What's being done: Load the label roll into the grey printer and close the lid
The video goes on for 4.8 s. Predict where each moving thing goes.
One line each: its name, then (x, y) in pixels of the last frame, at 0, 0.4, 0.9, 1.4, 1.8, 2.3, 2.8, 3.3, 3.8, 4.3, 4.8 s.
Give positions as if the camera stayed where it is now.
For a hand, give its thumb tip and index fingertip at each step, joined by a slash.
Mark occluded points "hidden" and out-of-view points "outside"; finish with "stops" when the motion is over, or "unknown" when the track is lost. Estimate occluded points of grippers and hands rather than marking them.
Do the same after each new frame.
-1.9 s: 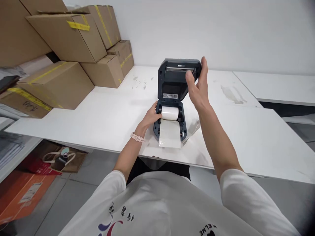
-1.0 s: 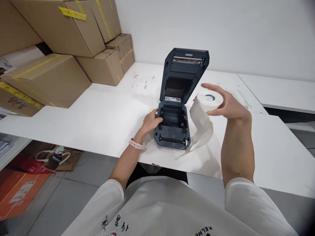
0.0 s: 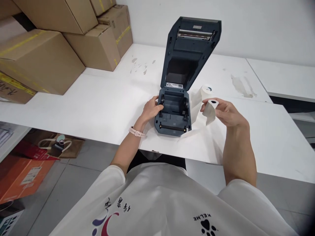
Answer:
grey label printer's hinged lid: (188, 54) (188, 54) (188, 54) (188, 54) (188, 54) (190, 70) (178, 106) (178, 107) (178, 107) (184, 90) (187, 52)
small narrow white label roll: (212, 105) (171, 104) (173, 108) stops
right hand: (206, 110)/(199, 102) (171, 105)/(166, 99) (172, 136)/(166, 125) (171, 139)/(166, 126) (202, 107)/(201, 92) (245, 52)/(203, 55) (187, 125)/(184, 110) (187, 125)/(182, 113) (178, 124)/(175, 115) (210, 92)/(221, 54) (182, 69)/(179, 75)

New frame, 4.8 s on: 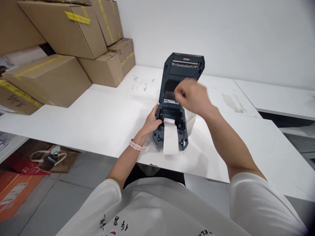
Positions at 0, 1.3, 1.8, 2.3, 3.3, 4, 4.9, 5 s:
grey label printer's hinged lid: (181, 76) (181, 76) (181, 76) (181, 76) (181, 76) (181, 78) (174, 122) (175, 122)
wide white label roll: (201, 107) (201, 107) (169, 116) (171, 119) stops
small narrow white label roll: (169, 121) (206, 109) (207, 118) (208, 126) stops
left hand: (162, 122)/(159, 103) (161, 122)/(156, 102) (160, 122)/(156, 103) (161, 121)/(159, 103) (163, 120)/(159, 103) (168, 142)/(153, 118) (164, 130)/(155, 117) (162, 135)/(155, 124)
right hand: (177, 90)/(174, 94) (193, 105)/(192, 103) (169, 124)/(166, 113) (169, 140)/(165, 128) (157, 151)/(158, 133) (233, 35)/(195, 47) (182, 140)/(171, 130) (182, 141)/(171, 130)

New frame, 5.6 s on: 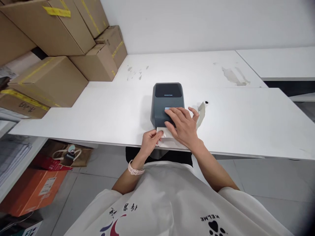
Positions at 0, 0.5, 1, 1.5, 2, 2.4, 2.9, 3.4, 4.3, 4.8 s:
grey label printer's hinged lid: (168, 104) (168, 104) (167, 103) (169, 63) (168, 54) stops
wide white label roll: (166, 101) (166, 101) (166, 101) (166, 101) (164, 100) (201, 77) (194, 85) stops
small narrow white label roll: (205, 104) (205, 104) (205, 104) (205, 104) (205, 104) (205, 104) (205, 104) (175, 94) (162, 102) (163, 103)
left hand: (164, 129)/(160, 139) (146, 125)/(148, 119) (152, 126)/(149, 113) (155, 103)/(153, 95) (155, 105)/(155, 98) (155, 105)/(155, 97) (155, 105)/(155, 97) (155, 105)/(156, 98) (156, 105)/(155, 98) (158, 105)/(157, 92)
right hand: (166, 119)/(164, 110) (175, 124)/(185, 106) (179, 122)/(186, 109) (181, 60)/(197, 32) (164, 109)/(159, 94) (196, 87)/(193, 63) (204, 93)/(204, 83) (174, 99)/(166, 87) (166, 119)/(167, 118) (170, 120)/(163, 117)

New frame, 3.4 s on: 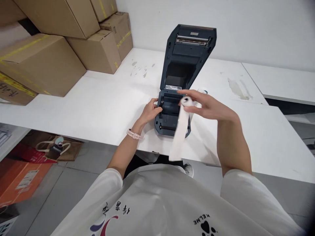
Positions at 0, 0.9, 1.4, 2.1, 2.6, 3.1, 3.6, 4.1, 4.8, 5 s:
grey label printer's hinged lid: (187, 57) (187, 57) (187, 57) (187, 57) (187, 57) (187, 57) (181, 108) (178, 108) stops
small narrow white label roll: (186, 102) (169, 109) (170, 109) (171, 109) stops
left hand: (161, 110)/(161, 101) (161, 110)/(161, 101) (164, 110)/(163, 96) (166, 110)/(163, 95) (167, 108)/(163, 95) (172, 137)/(153, 114) (152, 117)/(149, 108) (170, 120)/(159, 106) (176, 137)/(174, 147) (168, 136)/(170, 148)
right hand: (185, 109)/(177, 94) (173, 128)/(173, 127) (177, 129)/(169, 125) (173, 132)/(168, 127) (173, 132)/(168, 127) (230, 56)/(231, 46) (205, 116)/(184, 106) (185, 125)/(178, 114) (178, 123)/(174, 116) (178, 129)/(176, 117)

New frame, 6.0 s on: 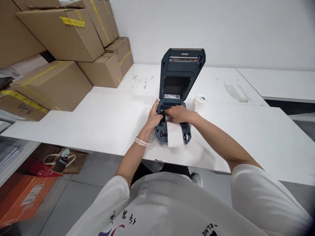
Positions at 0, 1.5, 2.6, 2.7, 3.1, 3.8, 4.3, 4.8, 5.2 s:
grey label printer's hinged lid: (181, 73) (181, 73) (181, 73) (181, 73) (181, 73) (181, 73) (181, 73) (177, 112) (174, 118)
wide white label roll: (199, 103) (201, 99) (172, 114) stops
small narrow white label roll: (171, 118) hidden (211, 120) stops
left hand: (162, 118)/(158, 98) (163, 118)/(157, 100) (163, 118)/(160, 101) (163, 117)/(159, 101) (163, 117)/(160, 101) (164, 117)/(160, 101) (169, 135)/(156, 118) (150, 120)/(148, 113) (164, 125)/(155, 115)
right hand: (169, 119)/(166, 117) (187, 105)/(186, 90) (172, 135)/(166, 127) (171, 136)/(166, 127) (172, 139)/(168, 130) (162, 139)/(167, 131) (223, 54)/(217, 44) (204, 126)/(187, 111) (186, 140)/(181, 127)

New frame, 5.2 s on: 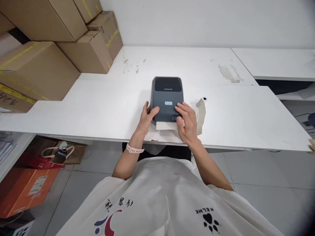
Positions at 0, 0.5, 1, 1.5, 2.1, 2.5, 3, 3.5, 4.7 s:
grey label printer's hinged lid: (168, 99) (168, 99) (168, 98) (168, 98) (170, 93) (172, 54) (171, 48) stops
wide white label roll: (166, 95) (166, 95) (166, 95) (166, 95) (166, 95) (166, 95) (163, 96) (203, 65) (190, 80)
small narrow white label roll: (204, 100) (204, 100) (204, 100) (204, 100) (204, 100) (204, 100) (204, 100) (204, 100) (163, 93)
left hand: (158, 105)/(149, 98) (159, 107)/(154, 101) (167, 122)/(166, 133) (144, 110)/(150, 119) (151, 105)/(150, 94) (155, 96)/(151, 88) (154, 100)/(155, 92) stops
right hand: (179, 117)/(174, 105) (184, 116)/(173, 108) (183, 113)/(174, 109) (165, 111)/(164, 108) (193, 103)/(191, 91) (182, 52)/(200, 24) (162, 103)/(158, 89) (195, 74)/(198, 56) (163, 94)/(158, 90)

